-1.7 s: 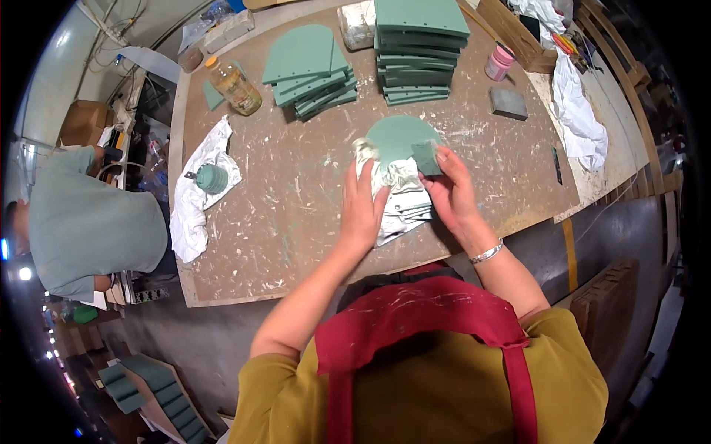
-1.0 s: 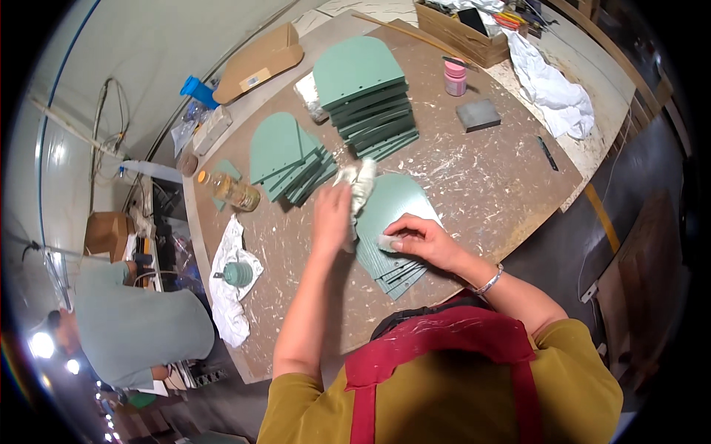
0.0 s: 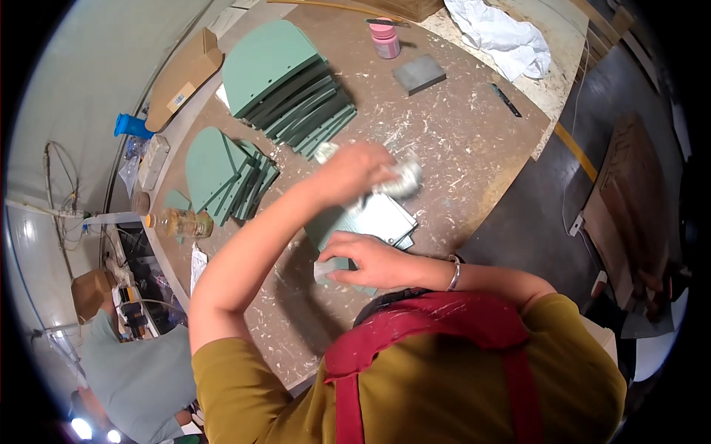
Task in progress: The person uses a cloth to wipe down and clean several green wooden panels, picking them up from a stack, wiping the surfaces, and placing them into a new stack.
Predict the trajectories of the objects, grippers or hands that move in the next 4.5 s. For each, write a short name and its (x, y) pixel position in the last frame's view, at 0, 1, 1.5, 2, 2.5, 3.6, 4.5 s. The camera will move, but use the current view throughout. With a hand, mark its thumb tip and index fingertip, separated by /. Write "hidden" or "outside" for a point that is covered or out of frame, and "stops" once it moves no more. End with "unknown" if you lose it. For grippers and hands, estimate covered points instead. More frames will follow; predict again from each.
crumpled white wiping cloth: (389, 179) (381, 235) (290, 290) (298, 290) stops
small green-grey sandpaper piece: (330, 270) (326, 170) (372, 156) (367, 142) (392, 136) (338, 279) (310, 242)
green arched wooden panel: (361, 225) (361, 225) (361, 225) (321, 237) (357, 214) (352, 207) (352, 207)
left hand: (391, 179)/(393, 169) (402, 252)/(405, 228) (327, 259)/(295, 249) (308, 259)/(306, 259) (420, 247)/(395, 217) (409, 229)/(401, 201) (407, 209)/(389, 183)
right hand: (333, 280)/(324, 263) (332, 161)/(321, 160) (385, 149)/(369, 142) (386, 135)/(368, 137) (401, 132)/(390, 125) (342, 268)/(338, 269) (320, 232)/(311, 234)

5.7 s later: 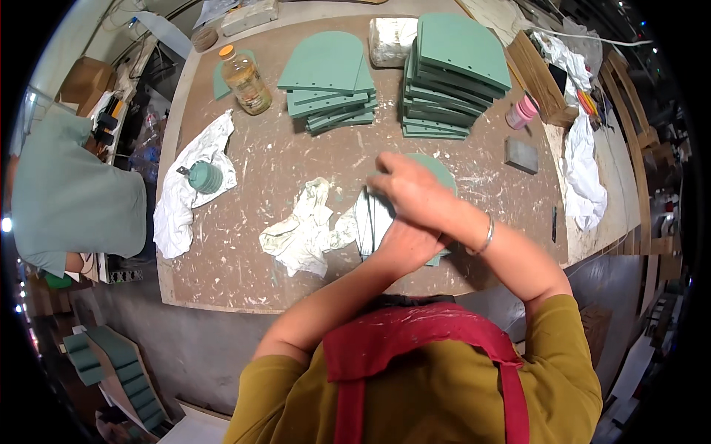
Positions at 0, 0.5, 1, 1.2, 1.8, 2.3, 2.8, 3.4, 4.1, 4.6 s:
small green-grey sandpaper piece: (372, 189) (390, 163) (453, 166) (437, 158) (456, 184) (456, 187) (454, 281) (400, 194) (364, 240) (367, 176)
left hand: (454, 236)/(455, 195) (447, 240)/(449, 206) (439, 228)/(442, 203) (438, 228)/(442, 206) (424, 210)/(431, 182) (423, 208)/(428, 181) (424, 208)/(429, 182) (448, 229)/(451, 197) (448, 225)/(441, 186) (451, 229)/(443, 192)
right hand: (385, 188)/(384, 184) (394, 163)/(393, 153) (455, 168)/(456, 161) (442, 161)/(444, 151) (460, 193)/(457, 170) (461, 200)/(458, 177) (457, 289)/(456, 270) (411, 204)/(402, 188) (379, 244)/(368, 236) (387, 180)/(379, 180)

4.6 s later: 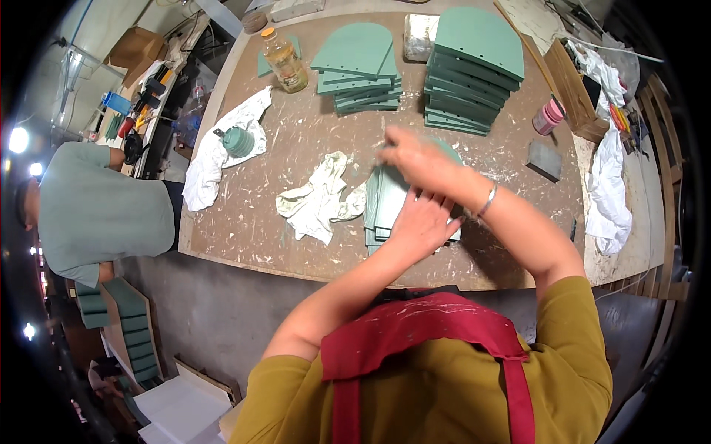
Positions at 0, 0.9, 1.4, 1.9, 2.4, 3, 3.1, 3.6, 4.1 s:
small green-grey sandpaper piece: (381, 154) (402, 134) (374, 185) (398, 116) (406, 242) (381, 237) (398, 239) (456, 248) (461, 245)
left hand: (459, 220)/(456, 181) (460, 217)/(456, 180) (466, 225)/(465, 184) (462, 222)/(458, 186) (432, 182)/(440, 153) (438, 186)/(448, 159) (435, 185)/(446, 159) stops
right hand: (399, 161)/(392, 159) (409, 139)/(398, 128) (392, 194)/(379, 188) (412, 127)/(400, 122) (407, 249)/(408, 229) (381, 250)/(385, 229) (392, 251)/(398, 229) (453, 252)/(464, 237) (456, 250)/(471, 234)

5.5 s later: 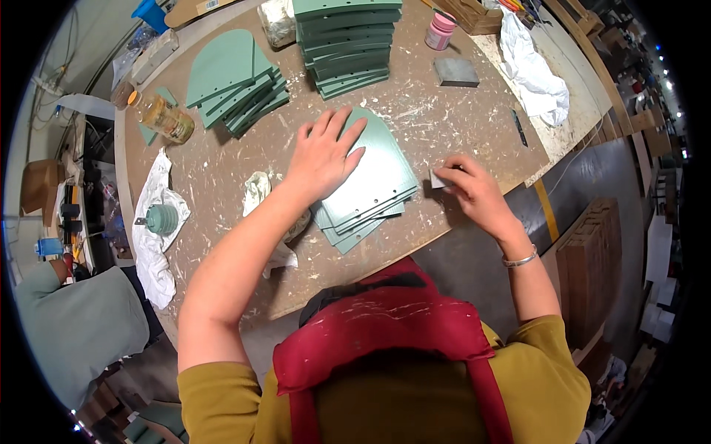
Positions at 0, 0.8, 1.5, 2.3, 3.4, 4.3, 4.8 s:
crumpled white wiping cloth: (261, 200) (274, 230) (351, 216) (283, 208) (284, 211) (285, 212) (292, 214)
small green-grey sandpaper piece: (441, 178) (435, 143) (383, 138) (345, 232) (348, 241) (342, 260) (371, 194)
left hand: (358, 152)/(361, 121) (287, 247)/(269, 216) (338, 243)/(355, 223) (330, 196)/(338, 172) (328, 196)/(337, 174) (329, 197)/(337, 175) (323, 190)/(327, 166)
right hand: (449, 191)/(438, 171) (447, 144)/(437, 126) (394, 137)/(384, 124) (360, 249)/(346, 230) (361, 255)/(347, 234) (355, 265)/(340, 253) (377, 202)/(374, 181)

